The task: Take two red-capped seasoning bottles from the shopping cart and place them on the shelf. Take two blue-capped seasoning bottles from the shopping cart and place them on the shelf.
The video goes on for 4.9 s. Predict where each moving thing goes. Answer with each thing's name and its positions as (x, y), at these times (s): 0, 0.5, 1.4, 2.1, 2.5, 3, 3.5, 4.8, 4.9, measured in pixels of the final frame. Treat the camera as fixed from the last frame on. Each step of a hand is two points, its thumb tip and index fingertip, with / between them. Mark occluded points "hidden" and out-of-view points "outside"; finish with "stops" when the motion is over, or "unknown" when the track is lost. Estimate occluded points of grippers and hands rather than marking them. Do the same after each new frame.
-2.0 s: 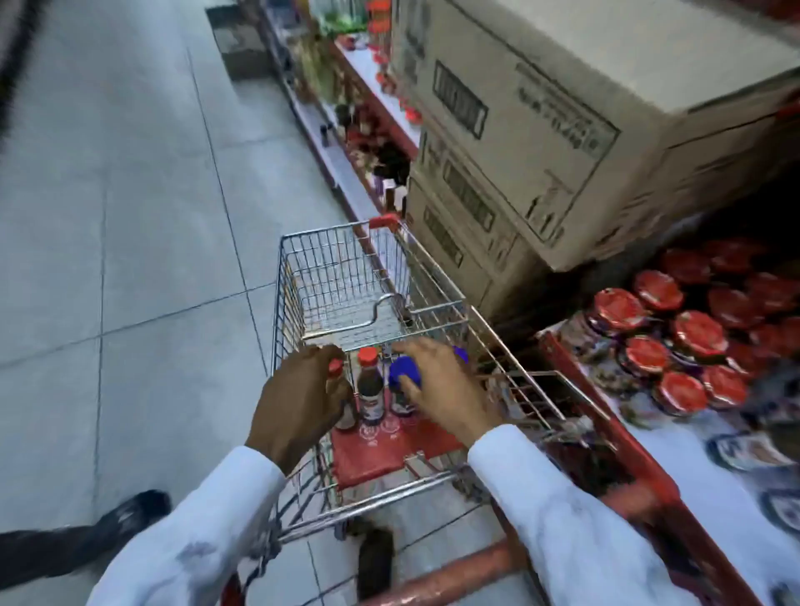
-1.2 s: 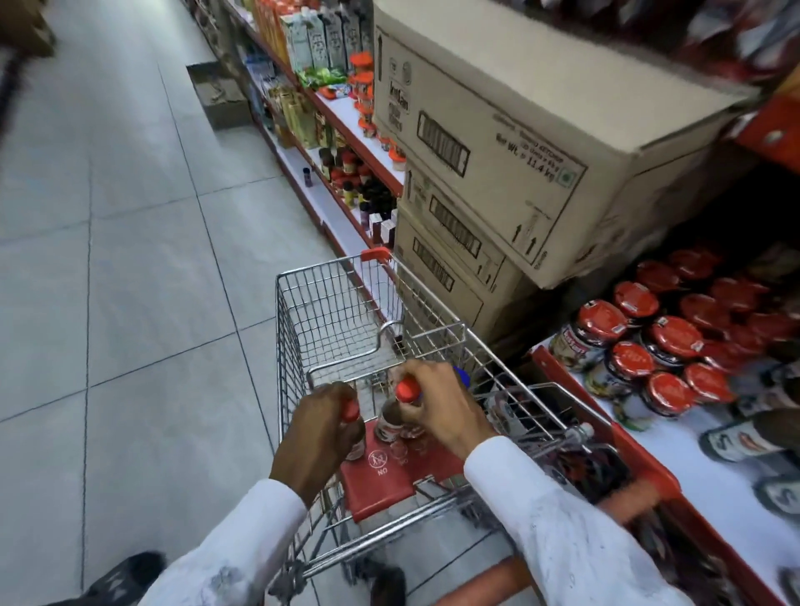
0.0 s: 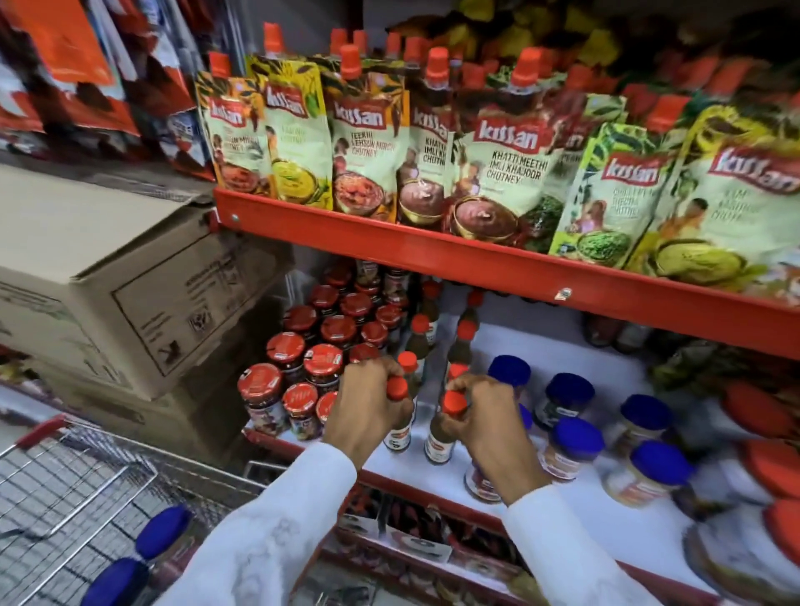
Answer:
blue-capped jar with dark contents: (119, 587) (119, 587) (119, 587) (128, 588) (55, 596) (318, 525) (618, 494) hidden hidden
blue-capped jar with beige contents: (171, 540) (171, 540) (171, 540) (159, 554) (169, 514) (429, 482) (666, 502) (648, 511) (648, 511)
left hand: (403, 402)/(401, 383) (402, 407)/(405, 387) outside/(45, 572) outside/(119, 567) (80, 605)/(69, 557) (348, 573)/(333, 474) (635, 528)/(627, 459) (507, 458)/(514, 440) (451, 444)/(466, 431)
right hand: (458, 419)/(450, 409) (448, 415)/(446, 413) (168, 539)/(142, 490) (151, 564)/(136, 536) (146, 552)/(144, 496) (420, 523)/(419, 454) (697, 531)/(681, 485) (583, 475)/(580, 430) (545, 459)/(538, 418)

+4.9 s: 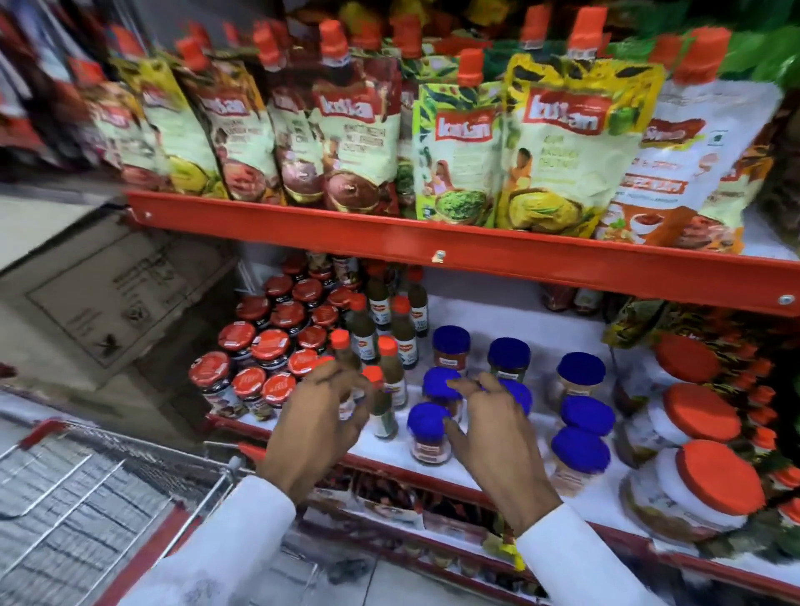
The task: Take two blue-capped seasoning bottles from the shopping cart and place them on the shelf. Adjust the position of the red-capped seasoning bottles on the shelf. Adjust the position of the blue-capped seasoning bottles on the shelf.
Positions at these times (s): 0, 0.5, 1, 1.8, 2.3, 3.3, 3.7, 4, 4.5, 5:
left hand: (360, 408)/(372, 396) (327, 380)/(325, 351) (329, 381)/(335, 359) (327, 390)/(334, 360) (326, 394)/(335, 364) (326, 392)/(335, 362) (325, 392)/(335, 361) (333, 375)/(335, 349) (470, 431)/(467, 416) (497, 455)/(499, 445)
right hand: (452, 416)/(449, 379) (355, 389)/(364, 358) (365, 389)/(370, 370) (367, 397)/(368, 373) (364, 399)/(367, 374) (363, 402)/(369, 374) (361, 404)/(368, 370) (384, 421)/(397, 380) (534, 451)/(532, 413) (532, 455)/(521, 427)

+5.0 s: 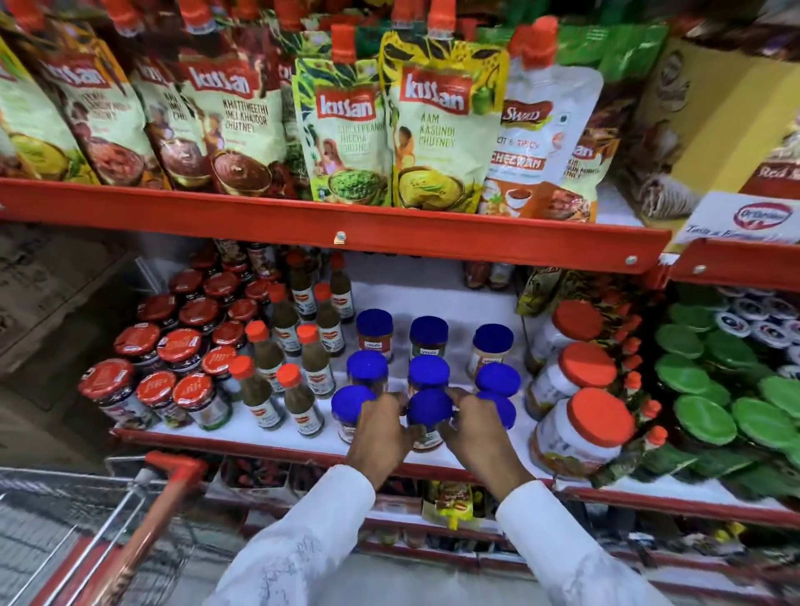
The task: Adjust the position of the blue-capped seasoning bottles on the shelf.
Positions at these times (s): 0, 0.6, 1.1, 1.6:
blue-capped jar with beige contents: (499, 414) (499, 414) (485, 422) (484, 424)
left hand: (417, 426)/(419, 416) (392, 424)/(414, 404) (430, 398)/(441, 381) (473, 418)/(483, 403)
right hand: (449, 421)/(438, 397) (431, 425)/(435, 401) (510, 420)/(512, 400) (516, 437)/(504, 400)

